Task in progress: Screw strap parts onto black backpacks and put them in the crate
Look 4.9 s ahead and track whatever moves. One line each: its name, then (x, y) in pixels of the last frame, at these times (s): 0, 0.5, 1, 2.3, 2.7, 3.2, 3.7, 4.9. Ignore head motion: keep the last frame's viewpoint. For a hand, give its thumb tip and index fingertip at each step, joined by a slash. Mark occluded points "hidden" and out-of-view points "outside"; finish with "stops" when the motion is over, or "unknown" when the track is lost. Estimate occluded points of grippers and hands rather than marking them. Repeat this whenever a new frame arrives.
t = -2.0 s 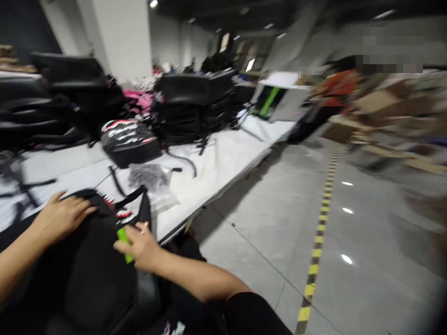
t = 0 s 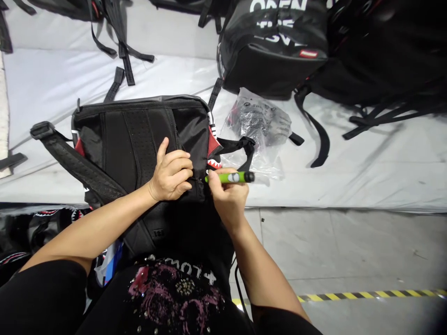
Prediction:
black backpack with shark-teeth print: (145, 170) (150, 167) (154, 212) (180, 222) (182, 216) (175, 213) (178, 210) (174, 207)
green pen-shaped tool: (230, 177) (223, 179) (181, 266) (208, 229) (209, 211) (198, 188) (198, 187) (189, 185)
left hand: (189, 190)/(192, 180) (194, 180)/(195, 175) (183, 181)/(175, 162) (180, 182)/(214, 135) (182, 174)/(200, 135) (180, 169)/(189, 129) (179, 168)/(188, 131) (176, 167)/(187, 132)
right hand: (210, 173)/(213, 180) (207, 173)/(208, 178) (177, 266)/(168, 257) (196, 218)/(192, 213) (194, 208)/(198, 189) (189, 189)/(190, 180) (194, 193)/(184, 186) (189, 192)/(178, 185)

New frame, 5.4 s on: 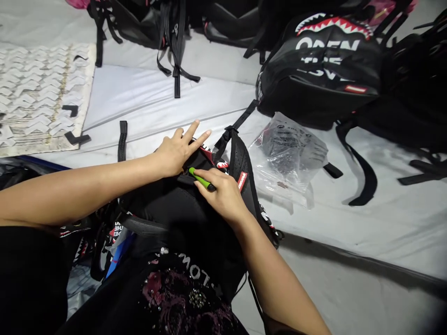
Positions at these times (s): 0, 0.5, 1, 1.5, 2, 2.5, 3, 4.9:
black backpack with shark-teeth print: (196, 207) (192, 212) (197, 215) (194, 211) (184, 206) (183, 206) (185, 199) (201, 203)
green pen-shaped tool: (202, 180) (203, 180) (201, 180) (197, 179) (185, 173) (187, 175) (187, 175) hidden
left hand: (182, 169)/(209, 132) (180, 164)/(206, 135) (174, 165)/(193, 128) (171, 162)/(180, 129) (170, 158)/(181, 129) (170, 158)/(180, 129) (169, 157)/(180, 130) (176, 157)/(186, 130)
right hand: (198, 183)/(192, 173) (196, 183)/(191, 175) (196, 181)/(192, 173) (191, 181)/(186, 173) (181, 175)/(176, 168) stops

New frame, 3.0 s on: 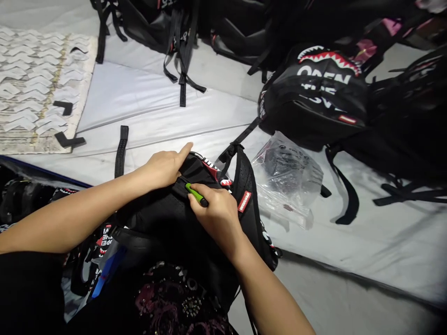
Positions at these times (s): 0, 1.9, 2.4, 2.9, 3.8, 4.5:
black backpack with shark-teeth print: (192, 219) (207, 223) (203, 225) (197, 226) (235, 292) (202, 242)
green pen-shaped tool: (197, 195) hidden hidden (325, 243) (362, 318) hidden
small black and pink packet: hidden hidden hidden hidden (315, 282) (230, 194)
clear plastic bag of parts: (286, 177) hidden (303, 185) (306, 190) (307, 196) (307, 196)
left hand: (177, 172)/(189, 144) (184, 173)/(196, 145) (185, 171)/(195, 144) (186, 172)/(192, 144) (298, 269)/(303, 245) (179, 197)/(181, 182)

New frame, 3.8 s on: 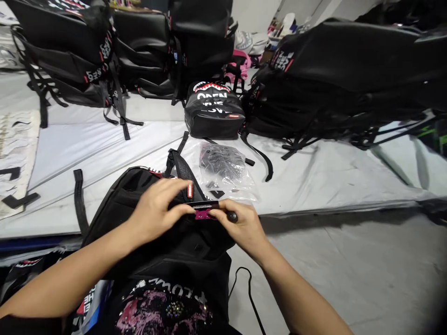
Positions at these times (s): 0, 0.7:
black backpack with shark-teeth print: (157, 233) (151, 225)
small black and pink packet: (203, 208) (154, 183)
left hand: (187, 204)/(189, 191) (129, 202)/(128, 191)
right hand: (214, 208)/(218, 216) (163, 181)/(157, 182)

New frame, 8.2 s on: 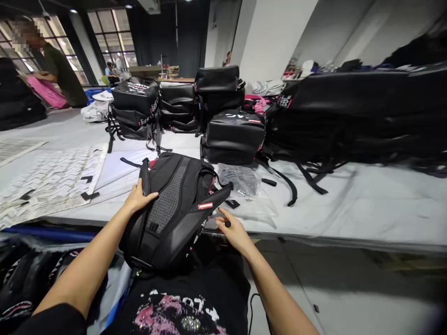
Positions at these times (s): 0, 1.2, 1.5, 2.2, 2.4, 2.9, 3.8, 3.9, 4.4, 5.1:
green pen-shaped tool: (227, 222) (228, 208) hidden hidden hidden (215, 194) (220, 194) (218, 195) (218, 192) (208, 202)
black backpack with shark-teeth print: (171, 209) (183, 210) (184, 206) (176, 215) (175, 212) (176, 205) (176, 198) (177, 198) (177, 198) (179, 206)
left hand: (155, 190)/(141, 176) (224, 249)/(222, 249) (226, 205)/(222, 202) (202, 185)/(192, 177) (202, 192)/(198, 184) (204, 202)/(203, 196) (202, 201)/(201, 198) (203, 201)/(201, 198) (203, 201)/(202, 198) (197, 196)/(195, 187)
right hand: (219, 220)/(218, 209) (218, 208)/(220, 204) unknown

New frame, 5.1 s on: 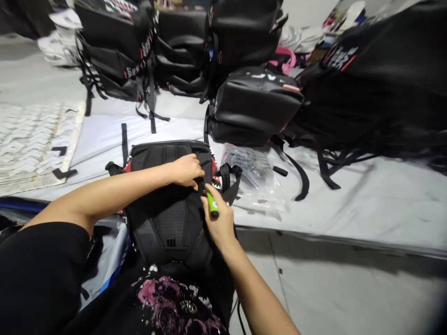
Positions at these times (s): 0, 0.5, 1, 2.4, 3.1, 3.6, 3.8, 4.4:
green pen-shaped tool: (212, 205) (221, 226) (206, 210) (199, 195) (192, 191) (191, 191) (190, 191) (188, 190)
black backpack with shark-teeth print: (173, 205) (186, 237) (179, 219) (179, 211) (180, 210) (177, 210) stops
left hand: (196, 190)/(195, 179) (191, 206)/(183, 197) (187, 191)/(189, 189) (185, 182)/(192, 160) (180, 181)/(190, 158) stops
right hand: (206, 199)/(205, 187) (208, 220)/(202, 207) (194, 204)/(189, 192) (192, 196)/(186, 191) (186, 194)/(181, 190) (186, 194)/(180, 193) (185, 193)/(179, 189) (182, 191)/(181, 189)

